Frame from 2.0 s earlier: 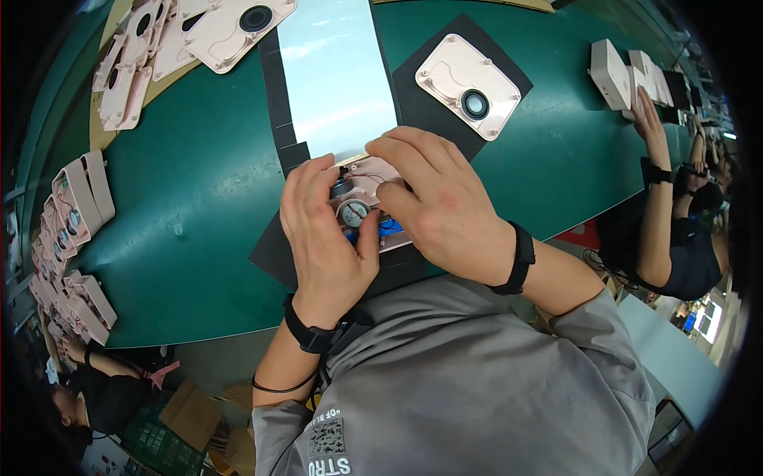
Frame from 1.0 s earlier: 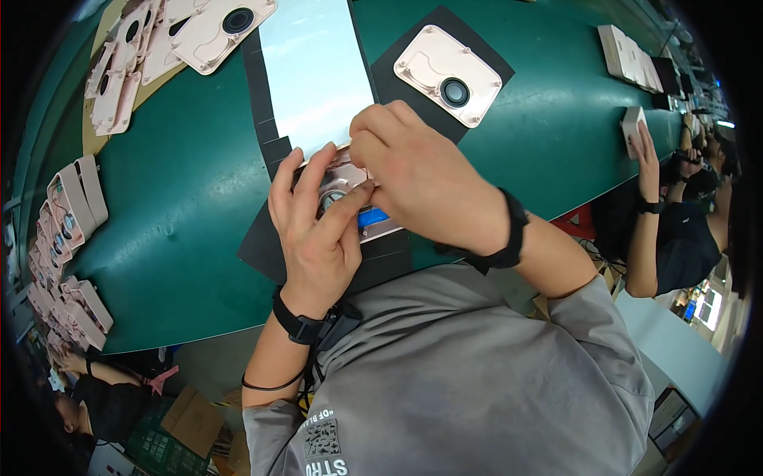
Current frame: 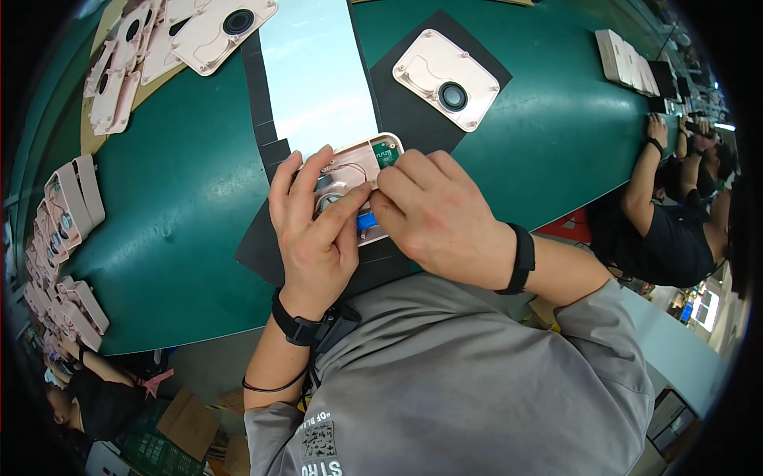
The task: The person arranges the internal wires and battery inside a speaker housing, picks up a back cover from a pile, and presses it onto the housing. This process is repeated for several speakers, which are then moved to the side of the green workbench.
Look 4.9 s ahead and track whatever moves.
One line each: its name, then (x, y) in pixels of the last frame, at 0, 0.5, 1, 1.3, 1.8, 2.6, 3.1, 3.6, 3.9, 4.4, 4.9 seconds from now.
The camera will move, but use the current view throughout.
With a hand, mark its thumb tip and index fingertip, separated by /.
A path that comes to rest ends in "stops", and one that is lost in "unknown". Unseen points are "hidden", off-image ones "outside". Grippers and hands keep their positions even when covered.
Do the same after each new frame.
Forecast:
pink speaker housing: (361, 192) (356, 189) (357, 190) (368, 195) (360, 203) (359, 209) (361, 203) (358, 200) (354, 191) (370, 198) (411, 163)
pink speaker back cover: (446, 79) (446, 79) (446, 79) (444, 71) (506, 140) (355, 214) (356, 213) (359, 218) (363, 221) (374, 207) (411, 167)
right hand: (398, 219)/(392, 204) (393, 235)/(389, 213) (390, 249)/(378, 217) (442, 108)/(444, 95) (542, 119)/(531, 113) (413, 182)/(401, 162) (400, 170)/(392, 145) (396, 165)/(391, 133) (392, 160)/(401, 139) (384, 175)/(407, 182) (425, 163)/(417, 154)

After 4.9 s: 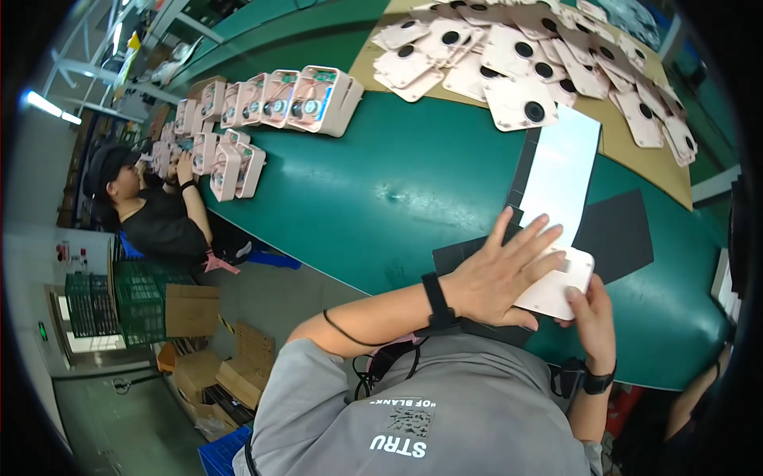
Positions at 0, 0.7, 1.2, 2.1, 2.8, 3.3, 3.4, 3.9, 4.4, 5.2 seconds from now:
pink speaker housing: (558, 281) (703, 272) stops
pink speaker back cover: (558, 283) (710, 272) stops
pink speaker housing: (225, 171) (227, 176) (226, 180) (303, 196) (436, 137) (463, 156) (498, 190) (570, 271) (564, 275) (549, 274)
pink speaker housing: (249, 170) (249, 170) (247, 177) (345, 203) (460, 165) stops
pink speaker housing: (236, 140) (236, 140) (232, 145) hidden hidden (413, 122) stops
left hand: (530, 309)/(551, 244) (214, 193)/(221, 197) (211, 179)/(220, 177) (287, 204)/(297, 210) (419, 138)/(382, 140) (457, 197)/(399, 124) (462, 229)/(423, 144) (501, 305)/(539, 249) (526, 319)/(513, 288) (509, 309)/(501, 299)
right hand: (578, 283)/(573, 275) (669, 267)/(662, 262) (593, 238)/(588, 233) (552, 260)/(553, 244) (538, 269)/(544, 255) (543, 266)/(545, 263) (546, 269)/(549, 267) (576, 262)/(575, 262) (574, 269)/(572, 271) (560, 314)/(560, 313)

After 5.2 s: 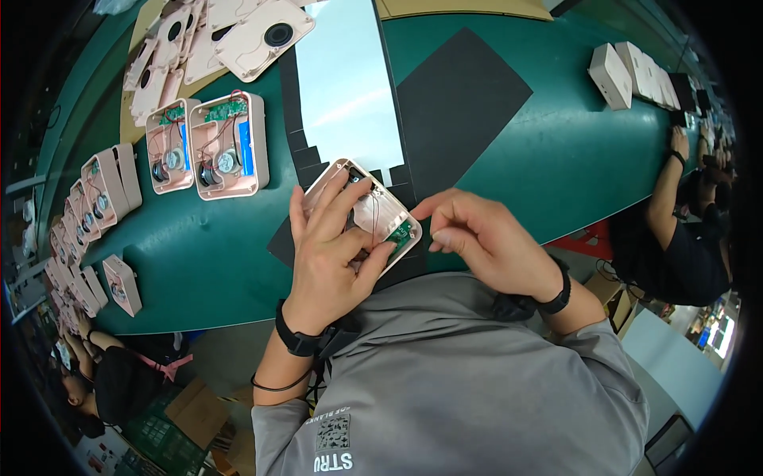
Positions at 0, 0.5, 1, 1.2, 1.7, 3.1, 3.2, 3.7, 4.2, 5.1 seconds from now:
pink speaker housing: (360, 218) (354, 221) (354, 222) (355, 222) (352, 221) (354, 222) (353, 220) (353, 221) (355, 220) (369, 232)
left hand: (384, 251)/(367, 247) (369, 247)/(365, 240) (371, 243)/(365, 241) (374, 241)/(366, 241) (367, 239)/(360, 241) (371, 246)/(364, 239) (370, 245)/(363, 239) (367, 246)/(363, 239) (364, 246)/(364, 242) (370, 268)/(333, 208)
right hand: (442, 226)/(441, 227) (379, 236)/(383, 224) (376, 232)/(377, 218) (379, 226)/(374, 213) (387, 230)/(379, 224) (391, 231)/(392, 225) (390, 229)/(390, 225) (389, 231)/(387, 229) (386, 232)/(382, 224) (416, 205)/(408, 184)

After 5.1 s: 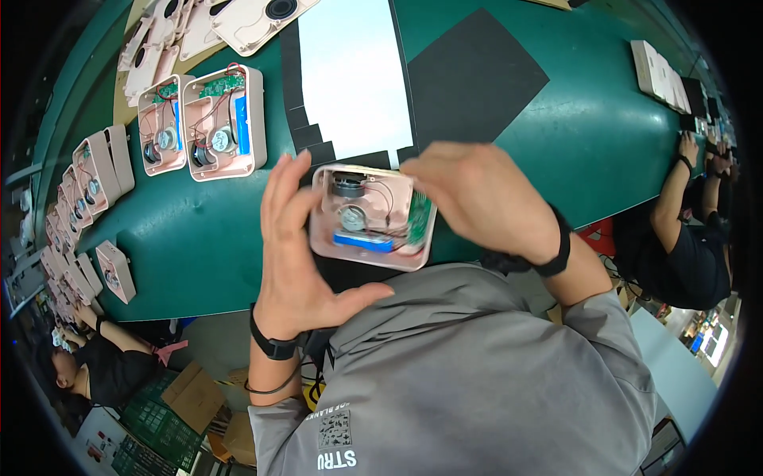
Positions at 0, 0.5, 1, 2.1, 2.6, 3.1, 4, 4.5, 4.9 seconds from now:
pink speaker housing: (372, 217) (375, 189) (384, 187) (397, 181) (408, 175) (409, 167) (419, 168) (401, 137) (356, 109)
pink speaker back cover: hidden hidden hidden hidden outside outside (522, 107) (536, 140) (384, 165)
left hand: (372, 256)/(334, 190) (388, 223)/(354, 135) (381, 198)/(358, 146) (379, 195)/(386, 167) (380, 202)/(399, 188) (383, 201)/(395, 189) (380, 198)/(375, 158) (388, 214)/(329, 149) (339, 226)/(342, 226)
right hand: (422, 189)/(415, 167) (405, 215)/(404, 198) (421, 205)/(413, 192) (438, 193)/(439, 182) (423, 207)/(426, 181) outside (545, 89)/(558, 86) (570, 120)/(558, 105) (463, 176)/(447, 151)

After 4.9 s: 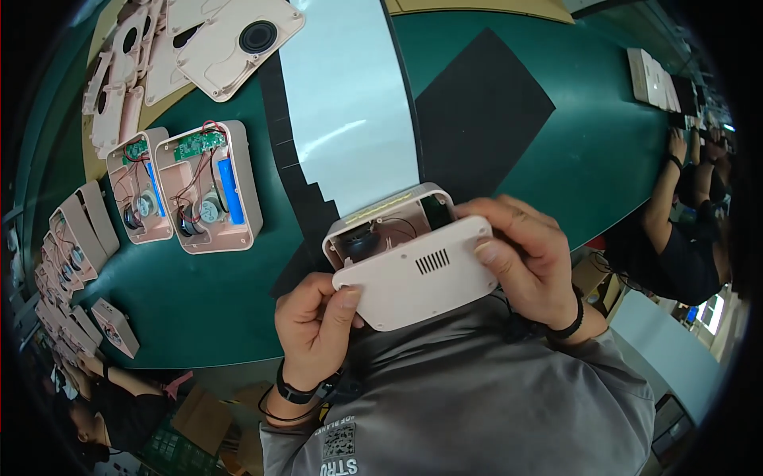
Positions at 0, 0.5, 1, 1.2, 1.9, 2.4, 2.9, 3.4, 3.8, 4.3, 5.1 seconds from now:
pink speaker housing: (389, 228) (368, 200) (368, 203) (374, 206) (417, 238) (413, 249) (435, 249) (639, 101) stops
pink speaker housing: (209, 188) (209, 188) (209, 188) (209, 188) (209, 188) (209, 188) (209, 188) (204, 183) (311, 244) (370, 249) (367, 248)
pink speaker back cover: (416, 274) (386, 247) (383, 249) (391, 252) (428, 245) (417, 257) (442, 256) (652, 102) stops
left hand: (354, 295)/(355, 289) (337, 269)/(342, 283) (335, 269)/(339, 283) (337, 267)/(340, 282) (383, 256)/(366, 226) (423, 293)/(422, 225) (393, 277)/(351, 218) (249, 208)/(230, 216) (318, 302)/(309, 304) (334, 280)/(328, 260) (401, 274)/(398, 250)
right hand: (479, 240)/(462, 211) (449, 216)/(441, 190) (450, 218)/(442, 191) unknown

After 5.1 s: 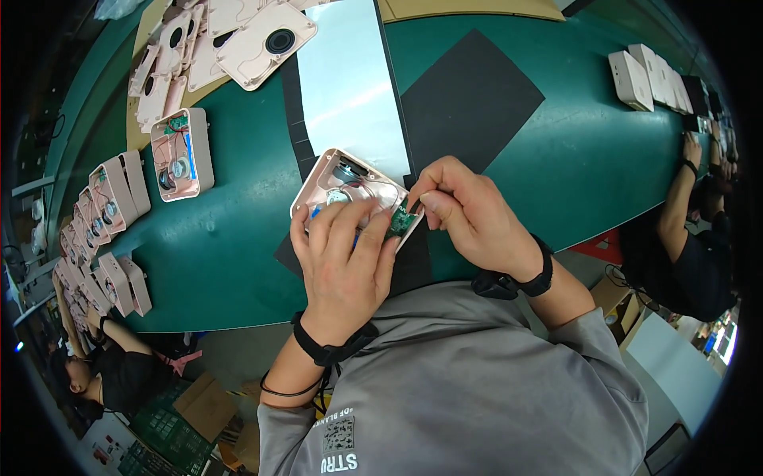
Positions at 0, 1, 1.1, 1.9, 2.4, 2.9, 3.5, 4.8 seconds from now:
small black tape strip: (415, 205) (399, 199) (399, 203) hidden hidden (382, 225) (378, 228) (383, 233)
left hand: (391, 244)/(387, 217) (402, 239)/(365, 224) (399, 235)/(371, 223) (379, 242)/(371, 237) (375, 240)/(371, 235) (377, 239)/(370, 233) (373, 234)/(369, 230) (377, 242)/(373, 235)
right hand: (427, 194)/(421, 198) (408, 188)/(403, 189) (409, 189)/(404, 191) (407, 227)/(407, 222) (387, 229)/(388, 221) (391, 230)/(383, 214) (393, 231)/(386, 220) (395, 233)/(392, 223)

